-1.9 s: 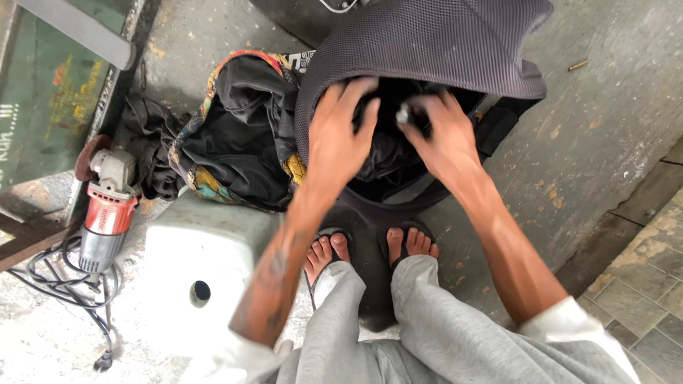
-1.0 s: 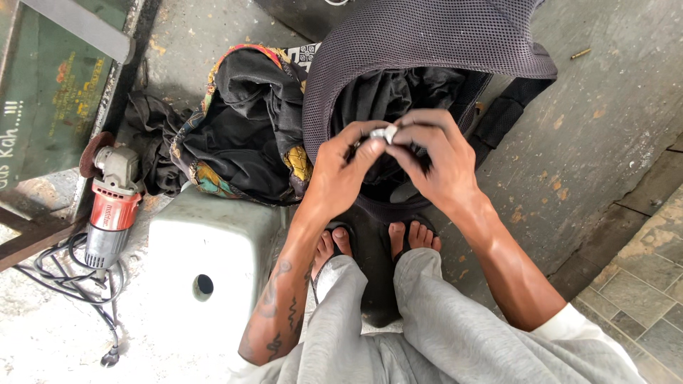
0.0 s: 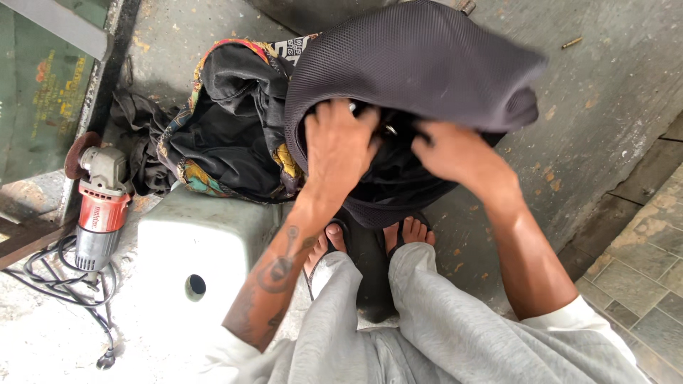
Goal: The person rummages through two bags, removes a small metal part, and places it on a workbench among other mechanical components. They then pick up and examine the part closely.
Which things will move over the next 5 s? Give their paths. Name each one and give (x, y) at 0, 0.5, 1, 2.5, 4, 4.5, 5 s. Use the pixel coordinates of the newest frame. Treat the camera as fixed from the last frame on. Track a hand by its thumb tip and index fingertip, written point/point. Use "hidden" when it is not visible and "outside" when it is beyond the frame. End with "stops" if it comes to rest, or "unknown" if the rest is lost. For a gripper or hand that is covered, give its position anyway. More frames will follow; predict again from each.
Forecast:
dark grey mesh bag: (406, 101) (406, 104) (404, 105) (443, 127) (405, 136) (410, 120) (408, 115)
left hand: (376, 141)/(369, 117) (346, 164)/(339, 147) (338, 143)/(337, 141) (385, 165)/(389, 146) (341, 129)/(332, 117) (341, 126)/(333, 108) (337, 105)/(332, 99)
right hand: (412, 137)/(414, 133) (393, 127)/(389, 123) (435, 90)/(426, 120) (474, 93)/(481, 107) (417, 123)/(417, 135) (395, 117)/(408, 118) (366, 106)/(375, 102)

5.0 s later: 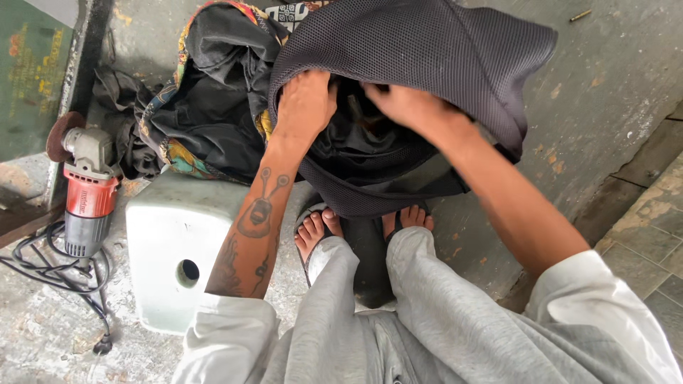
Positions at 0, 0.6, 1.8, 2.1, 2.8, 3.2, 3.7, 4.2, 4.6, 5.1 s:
dark grey mesh bag: (406, 96) (398, 99) (405, 95) (398, 94) (406, 111) (407, 108) (412, 110) (418, 135) (611, 89) (556, 97)
small steel socket: hidden hidden hidden (337, 129) (347, 147) hidden hidden hidden hidden hidden
small steel socket: hidden (384, 138) (361, 85) hidden hidden hidden hidden hidden hidden hidden
left hand: (332, 87)/(327, 80) (336, 110)/(324, 100) (332, 157)/(332, 162) (352, 145)/(354, 136) (353, 162)/(354, 161) (360, 138)/(361, 120) (339, 136)/(307, 133) (366, 139)/(355, 155) (522, 85)/(503, 83) (417, 110)/(411, 97)
right hand: (363, 87)/(371, 83) (377, 149)/(378, 127) (379, 62)/(407, 76) (382, 124)/(385, 97) (407, 119)/(422, 104) (410, 139)/(412, 124) (427, 115)/(481, 43) (475, 120)/(491, 110) outside (562, 127)/(610, 129)

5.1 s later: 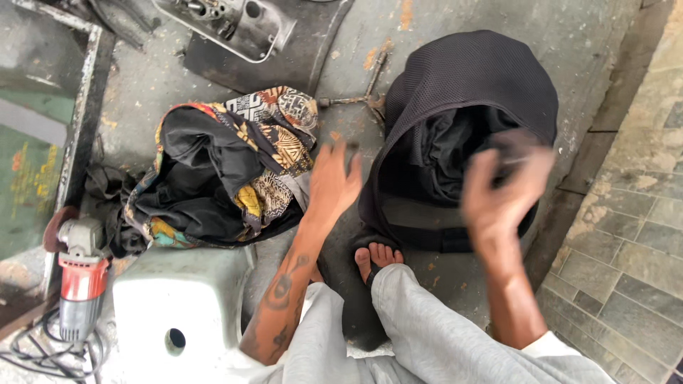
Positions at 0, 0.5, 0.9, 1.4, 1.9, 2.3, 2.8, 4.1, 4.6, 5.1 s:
dark grey mesh bag: (467, 133) (488, 114) (507, 99) stops
colorful batik bag with black lining: (222, 171) (222, 171) (222, 171) (222, 171) (222, 171) (222, 171) (251, 163) (243, 177) (243, 180) (253, 177)
small steel socket: hidden hidden hidden hidden (254, 233) (246, 217) hidden hidden hidden hidden
left hand: (360, 159)/(356, 149) (326, 186)/(326, 183) (310, 176)/(314, 165) (267, 201)/(283, 198) (249, 228)/(264, 237) (232, 216)/(256, 214) (164, 256)/(187, 255) (187, 227)/(211, 229) (229, 209)/(250, 198) (256, 198)/(274, 197)
right hand: (481, 157)/(513, 154) (412, 136)/(416, 117) (379, 138)/(377, 134) (275, 213)/(261, 205) (254, 241)/(249, 226) (259, 229)/(241, 205) (295, 185)/(288, 173) (292, 190)/(305, 168) (295, 177)/(273, 147) (295, 194)/(279, 167)

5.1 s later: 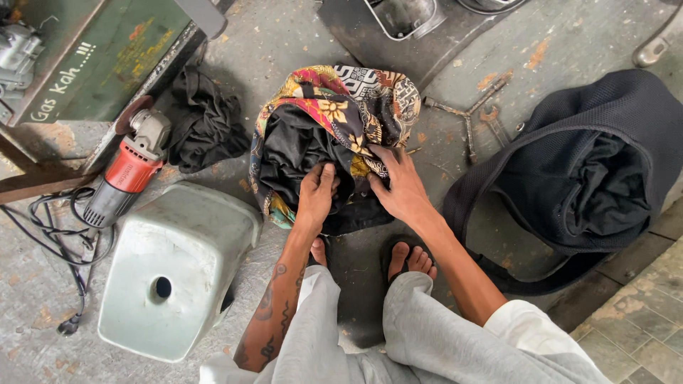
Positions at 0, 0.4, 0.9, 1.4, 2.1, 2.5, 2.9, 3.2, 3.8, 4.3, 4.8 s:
long brass bolt: (410, 151) (410, 151) (410, 151) hidden hidden (400, 156) (414, 167) (414, 167) hidden hidden hidden
left hand: (326, 165)/(339, 171) (345, 163)/(361, 183) (350, 170)/(363, 185) (347, 167)/(362, 174) (370, 170)/(379, 178) (343, 156)/(339, 161) (345, 157)/(340, 161) (346, 158)/(341, 163) (367, 165)/(361, 171) (362, 161)/(360, 170) (373, 159)/(378, 165)
right hand: (371, 177)/(369, 146) (375, 176)/(377, 150) (364, 184)/(365, 169) (405, 173)/(406, 151) (411, 175)/(418, 154) (409, 168)/(413, 162) (409, 187)/(427, 171) (414, 185)/(428, 184) (396, 189)/(399, 175) (408, 187)/(408, 177) (412, 189)/(404, 174)

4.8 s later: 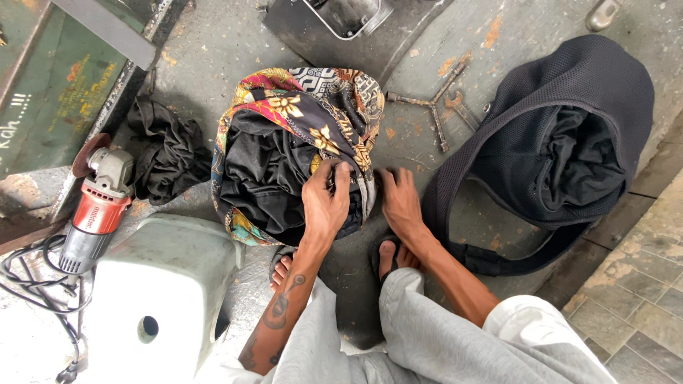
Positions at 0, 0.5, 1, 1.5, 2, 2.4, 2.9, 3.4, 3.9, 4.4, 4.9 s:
colorful batik bag with black lining: (297, 153) (293, 150) (293, 150) (293, 150) (293, 150) (297, 144) (302, 150) (337, 139) (331, 144) (343, 147) (352, 156)
small steel socket: hidden hidden hidden (330, 174) (332, 178) (296, 169) (317, 173) (314, 155) (311, 134) hidden hidden
small steel socket: hidden hidden hidden (341, 165) (355, 162) (348, 161) (339, 160) (335, 156) (331, 153) (327, 150) hidden
left hand: (341, 165)/(348, 169) (335, 127)/(349, 126) (334, 131)/(347, 131) (330, 150)/(341, 171) (341, 188)/(350, 159) (296, 171)/(304, 161) (315, 171)/(329, 171) (305, 151)/(303, 145) (314, 135)/(314, 131) (314, 173)/(314, 161) (327, 200)/(327, 193)
right hand: (390, 185)/(379, 172) (383, 74)/(388, 71) (359, 127)/(354, 125) (344, 170)/(339, 153) (356, 169)/(357, 154) (346, 170)/(352, 161) (338, 160)/(332, 152) (351, 154)/(363, 151) (341, 162)/(351, 160) (328, 155)/(331, 152) (347, 166)/(354, 153)

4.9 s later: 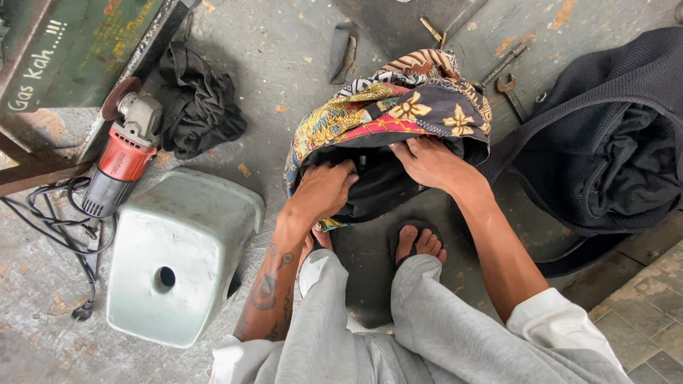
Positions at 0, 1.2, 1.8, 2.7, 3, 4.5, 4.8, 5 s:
colorful batik bag with black lining: (386, 133) (380, 135) (375, 135) (372, 115) (378, 116) (363, 127) stops
left hand: (354, 176)/(353, 169) (319, 160)/(313, 158) (327, 138)/(327, 130) (331, 144)/(330, 139) (335, 94)/(332, 88) (311, 177)/(308, 176) (333, 177)/(331, 177) (344, 183)/(337, 180)
right hand: (383, 142)/(389, 130) (387, 142)/(389, 132) (382, 121)/(381, 124) (382, 106)/(391, 101) (400, 145)/(411, 130) (331, 209)/(342, 197) (363, 194)/(375, 185) (364, 190)/(376, 179)

